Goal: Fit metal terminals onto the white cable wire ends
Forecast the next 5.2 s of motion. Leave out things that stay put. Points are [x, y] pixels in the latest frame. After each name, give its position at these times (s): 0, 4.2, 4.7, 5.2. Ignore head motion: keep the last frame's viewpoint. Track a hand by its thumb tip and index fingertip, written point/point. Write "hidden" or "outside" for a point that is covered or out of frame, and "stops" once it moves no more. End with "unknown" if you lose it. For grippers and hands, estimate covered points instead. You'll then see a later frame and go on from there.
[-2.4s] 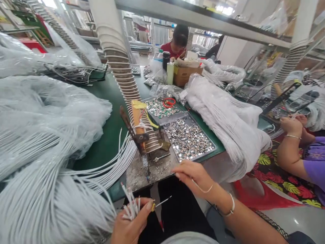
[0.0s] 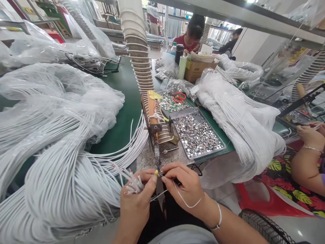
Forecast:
bunch of white cable ends: [135, 184] hidden hidden [142, 207]
thin solder wire: [182, 197] hidden hidden [194, 187]

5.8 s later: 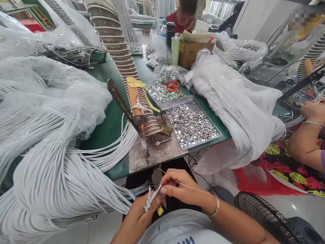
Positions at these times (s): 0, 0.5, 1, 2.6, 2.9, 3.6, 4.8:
bunch of white cable ends: [149, 202] [142, 197] [142, 197] hidden [136, 179] [139, 194] [128, 182]
thin solder wire: [189, 187] [181, 193] [175, 181] [200, 133] [207, 130] [180, 187] [186, 188]
small metal terminal: hidden hidden hidden hidden hidden [159, 188] [154, 170]
left hand: [160, 196]/[161, 209] [159, 194]/[155, 210] [158, 193]/[158, 205] unknown
right hand: [163, 189]/[162, 188] [160, 199]/[161, 201] [166, 187]/[168, 191] [188, 125]/[186, 128] [190, 126]/[189, 127] [158, 188]/[158, 189] [170, 179]/[163, 177]

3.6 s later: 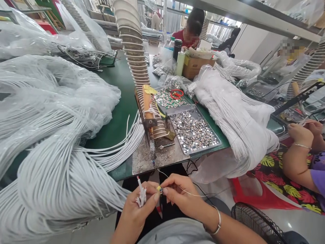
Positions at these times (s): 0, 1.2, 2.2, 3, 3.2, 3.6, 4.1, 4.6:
bunch of white cable ends: [142, 196] [132, 183] [130, 178] [130, 180] [131, 177] [130, 176] [131, 177] [135, 183]
thin solder wire: [183, 190] [190, 191] [183, 192] [182, 194] [182, 190] [180, 187] stops
small metal terminal: [162, 191] [158, 173] [155, 167] [156, 171] [155, 168] [155, 166] [155, 166] [159, 173]
left hand: [158, 192]/[156, 202] [152, 176]/[152, 183] [150, 171]/[151, 177] [149, 173]/[148, 180] [150, 171]/[148, 176] [148, 169]/[147, 176] [150, 169]/[148, 176] [153, 177]/[153, 183]
right hand: [162, 190]/[160, 192] [174, 182]/[167, 179] [167, 181]/[166, 186] [167, 184]/[165, 189] [167, 180]/[165, 186] [166, 178]/[166, 183] stops

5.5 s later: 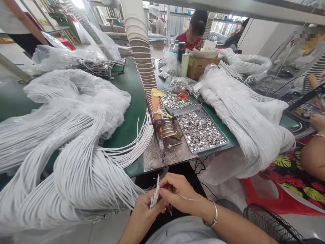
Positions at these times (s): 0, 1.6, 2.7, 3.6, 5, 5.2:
bunch of white cable ends: [155, 197] [147, 182] [146, 193] [143, 174] [141, 172] [141, 172]
thin solder wire: [184, 197] [216, 129] [189, 192] [186, 189] [183, 186] [184, 186]
small metal terminal: hidden hidden [168, 188] [165, 164] stops
left hand: [168, 197]/[161, 209] [162, 179]/[160, 186] [163, 189]/[164, 197] [161, 166]/[163, 171] [159, 164]/[158, 168] [159, 165]/[158, 169]
right hand: [160, 193]/[159, 194] [204, 123]/[203, 125] [170, 188]/[167, 190] [175, 174]/[174, 179] [172, 173]/[171, 177] [172, 172]/[170, 177]

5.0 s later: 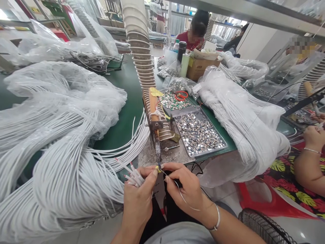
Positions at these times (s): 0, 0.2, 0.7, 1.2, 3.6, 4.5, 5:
bunch of white cable ends: [135, 178] [135, 178] [137, 182] [133, 199] [142, 192] [143, 207] [140, 189]
thin solder wire: [181, 195] [182, 195] [182, 197] [197, 201] [211, 168] [191, 203] [188, 201]
small metal terminal: [161, 168] [161, 167] [161, 174] [174, 211] [181, 207] hidden hidden
small metal terminal: hidden hidden hidden hidden hidden [168, 195] [166, 175]
left hand: [156, 170]/[154, 173] [155, 170]/[154, 174] [157, 176]/[156, 180] [146, 192]/[152, 197] [159, 187]/[159, 192] [162, 197]/[162, 206] [159, 181]/[160, 187]
right hand: [169, 180]/[168, 184] [170, 179]/[168, 185] [169, 182]/[169, 186] [181, 185]/[179, 191] [188, 154]/[184, 156] [171, 195]/[167, 196] [174, 185]/[172, 190]

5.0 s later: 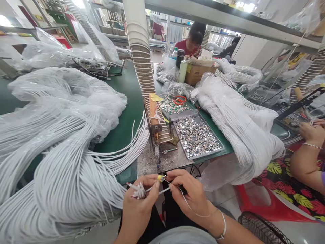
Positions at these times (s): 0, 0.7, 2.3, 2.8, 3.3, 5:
bunch of white cable ends: [139, 191] [136, 186] [135, 180] [137, 185] [128, 197] hidden
thin solder wire: [186, 201] [182, 196] [183, 195] [183, 197] [194, 203] [204, 159]
small metal terminal: [165, 177] [160, 170] [160, 168] [162, 176] [177, 196] hidden
left hand: [158, 183]/[159, 188] [155, 176]/[156, 179] [154, 172]/[152, 178] [156, 179]/[154, 185] [139, 190]/[146, 194] unknown
right hand: [173, 186]/[170, 190] [168, 179]/[167, 184] [167, 177]/[165, 180] [168, 181]/[168, 184] [181, 191]/[181, 196] [192, 149]/[188, 149]

